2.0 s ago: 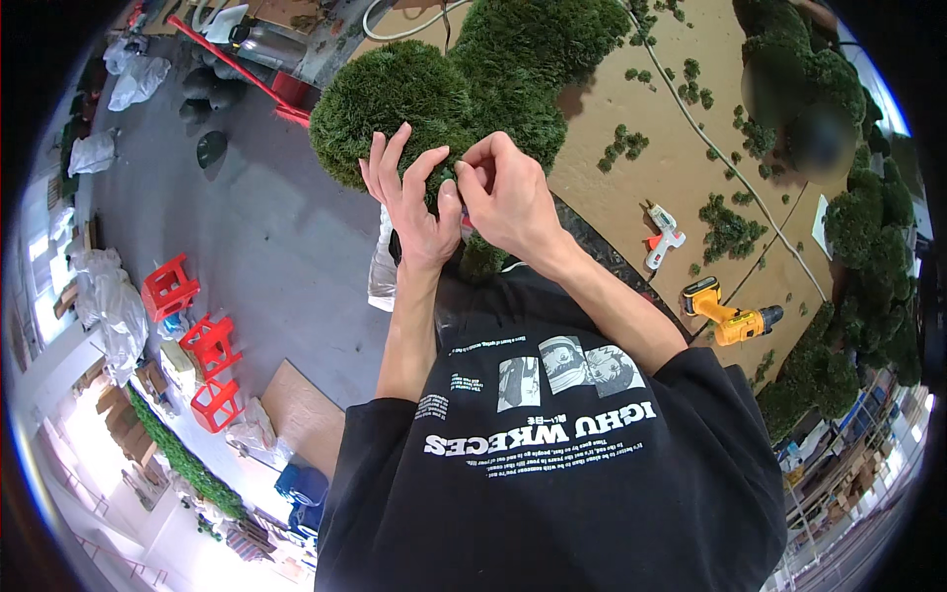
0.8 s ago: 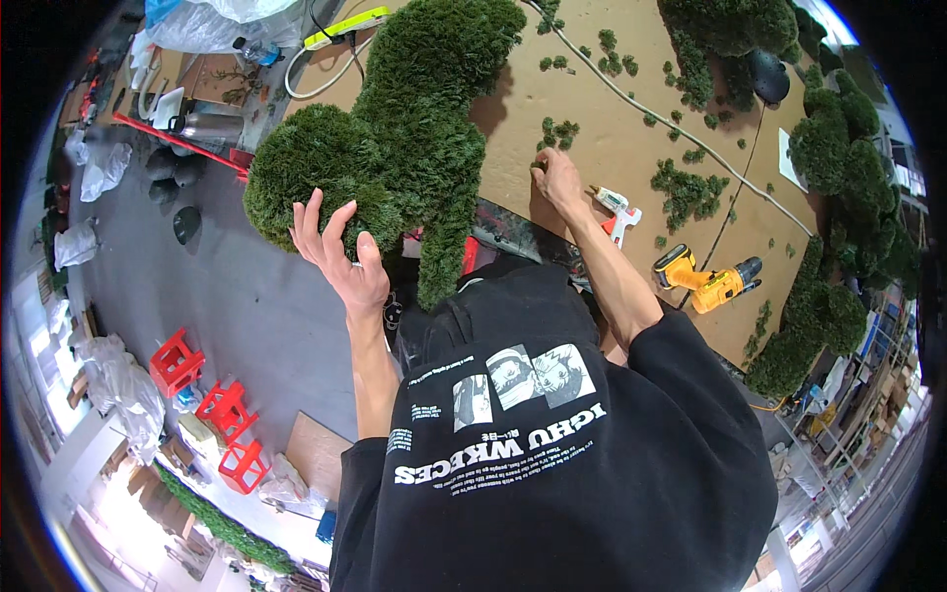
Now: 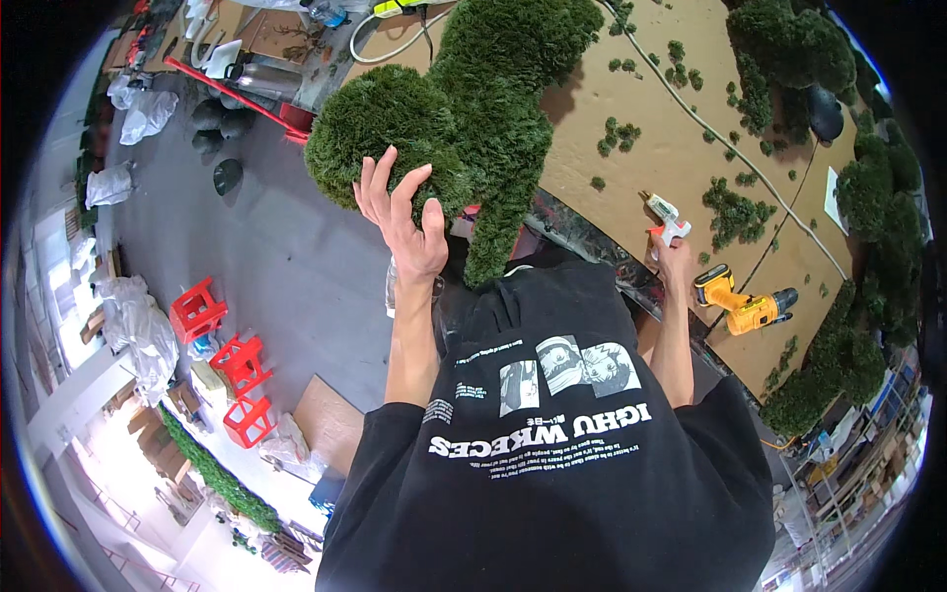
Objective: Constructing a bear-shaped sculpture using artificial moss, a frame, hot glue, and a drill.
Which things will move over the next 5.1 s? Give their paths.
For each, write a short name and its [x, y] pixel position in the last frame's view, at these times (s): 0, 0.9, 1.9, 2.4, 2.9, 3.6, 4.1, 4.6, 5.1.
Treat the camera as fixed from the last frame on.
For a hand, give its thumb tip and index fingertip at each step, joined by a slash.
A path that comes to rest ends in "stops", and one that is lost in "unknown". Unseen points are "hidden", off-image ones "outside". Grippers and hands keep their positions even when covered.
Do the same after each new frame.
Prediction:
white hot glue gun: [669, 222] [533, 205] [497, 218] [495, 218] [542, 203] [670, 228] stops
small moss tuft: [598, 184] [598, 184] [598, 184] [598, 184] [598, 184] [598, 184] [600, 184] [514, 167] [434, 185]
right hand: [653, 234]/[660, 246] [535, 242]/[526, 234] [519, 244]/[524, 229] [518, 245]/[522, 229] [544, 246]/[538, 235] [662, 243]/[668, 250] [597, 188]/[604, 183] [524, 181]/[516, 157] [463, 181]/[454, 174]

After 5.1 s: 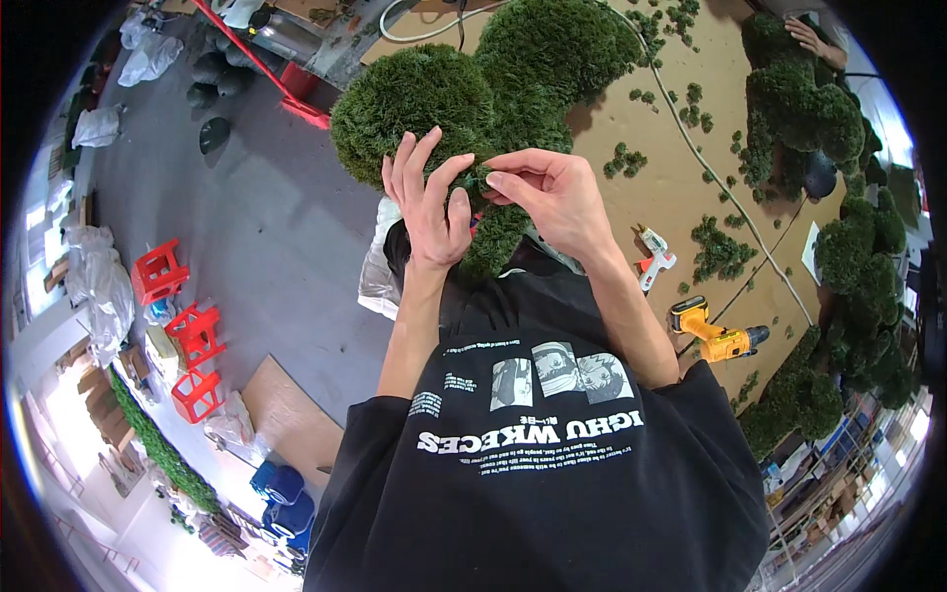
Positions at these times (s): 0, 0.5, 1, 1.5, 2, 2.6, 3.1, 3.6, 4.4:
small moss tuft: [482, 173] [473, 178] [470, 179] [467, 179] [461, 177] [448, 174] [469, 162] [481, 168] [487, 166]

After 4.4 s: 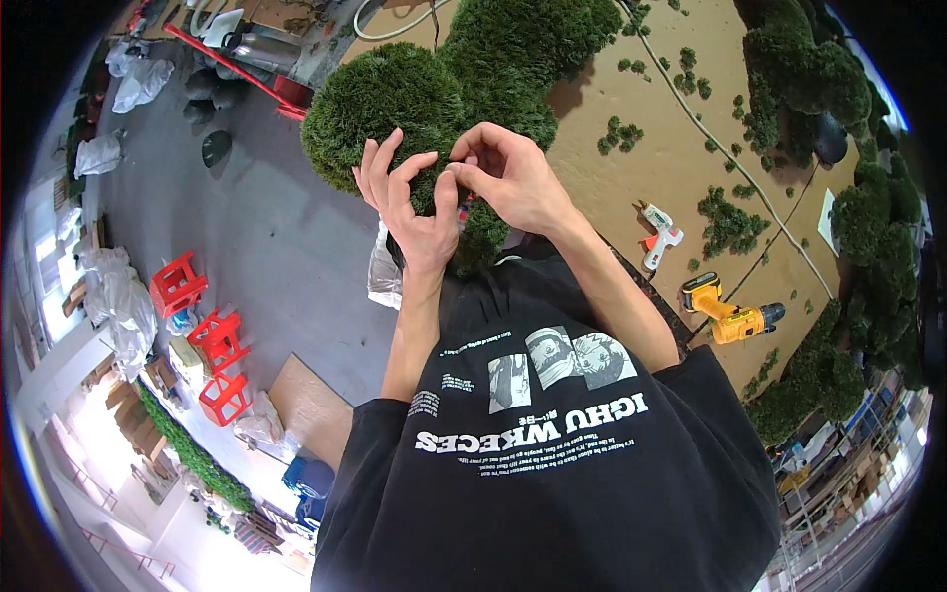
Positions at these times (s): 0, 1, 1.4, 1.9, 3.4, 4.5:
left hand: [433, 174]/[433, 152] [430, 182]/[436, 154] [425, 180]/[433, 154] [420, 183]/[433, 155] [445, 184]/[412, 148] [447, 186]/[413, 150]
right hand: [452, 171]/[457, 164] [450, 175]/[460, 163] [450, 176]/[460, 164] [451, 182]/[465, 165] [477, 78]/[488, 87] [626, 67]/[612, 85]

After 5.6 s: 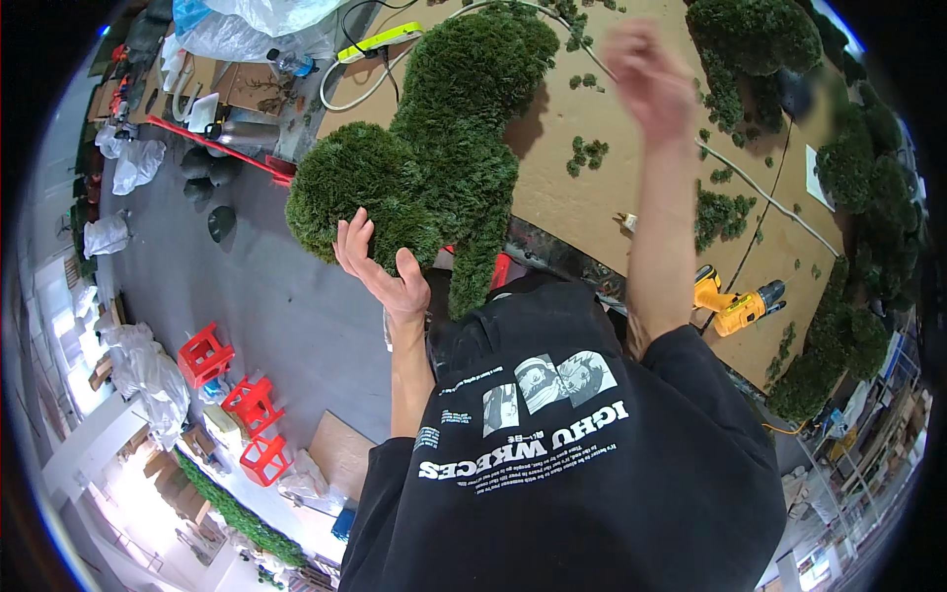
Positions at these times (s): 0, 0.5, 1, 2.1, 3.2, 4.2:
moss-covered bear sculpture: [426, 160] [426, 167] [411, 170] [421, 163] [408, 167] hidden
left hand: [402, 246]/[365, 223] [390, 247]/[357, 220] [380, 242]/[352, 215] [365, 255]/[352, 216] [371, 256]/[356, 220] unknown
right hand: [631, 35]/[628, 45] [623, 364]/[628, 370] [605, 342]/[607, 350] [424, 289]/[430, 283] [412, 151]/[421, 162] [403, 160]/[408, 170]

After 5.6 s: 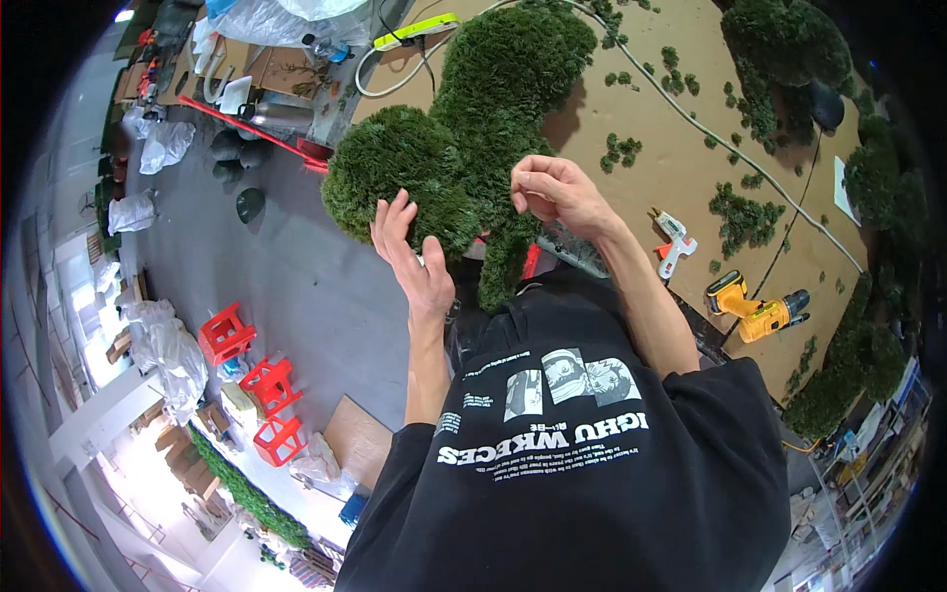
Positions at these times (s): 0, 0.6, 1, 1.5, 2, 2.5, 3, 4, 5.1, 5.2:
moss-covered bear sculpture: [462, 151] [502, 153] [501, 158] [501, 158] [501, 158] [501, 158] [501, 158] [501, 158] [495, 163] [484, 180]
left hand: [432, 236]/[410, 204] [525, 294]/[523, 275] [536, 306]/[527, 290] [461, 377]/[444, 375] [402, 414]/[393, 412] [381, 437]/[383, 430] [456, 413]/[451, 411] [378, 246]/[377, 236] [425, 219]/[431, 204] [417, 212]/[420, 195]
right hand: [519, 171]/[513, 186] [563, 227]/[549, 242] [534, 290]/[524, 294] [460, 374]/[462, 364] [397, 422]/[406, 419] [380, 438]/[383, 443] [458, 414]/[455, 421] [498, 449]/[502, 448] [592, 257]/[580, 212] [584, 250]/[570, 206]

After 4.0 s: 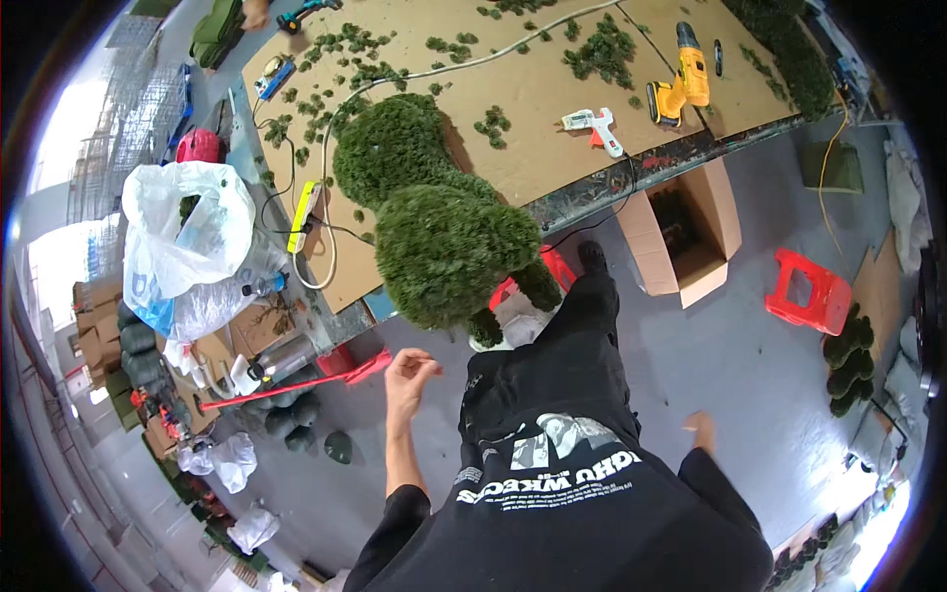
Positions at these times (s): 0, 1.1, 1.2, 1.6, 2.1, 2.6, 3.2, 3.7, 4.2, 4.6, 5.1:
moss-covered bear sculpture: [436, 222] [434, 228] [432, 242] [426, 229] [424, 231] [414, 223] [400, 216] [435, 219] [409, 199] [411, 194] [393, 175]
left hand: [431, 365]/[423, 359] [449, 319]/[442, 306] [434, 318]/[424, 306] [436, 302]/[427, 297] [430, 302]/[422, 299] [468, 333]/[449, 321] [472, 340]/[471, 332] [488, 301]/[444, 296] [442, 317]/[404, 308] [392, 227]/[305, 235] [360, 202]/[283, 207]
right hand: [688, 416]/[692, 412] [544, 193]/[504, 182] [537, 198]/[497, 188] [553, 201]/[528, 192] [533, 284]/[527, 269] [527, 273]/[525, 262] [506, 249]/[505, 240] [525, 238]/[519, 231] [524, 229]/[510, 217] [524, 228]/[496, 220] [514, 235]/[484, 199]

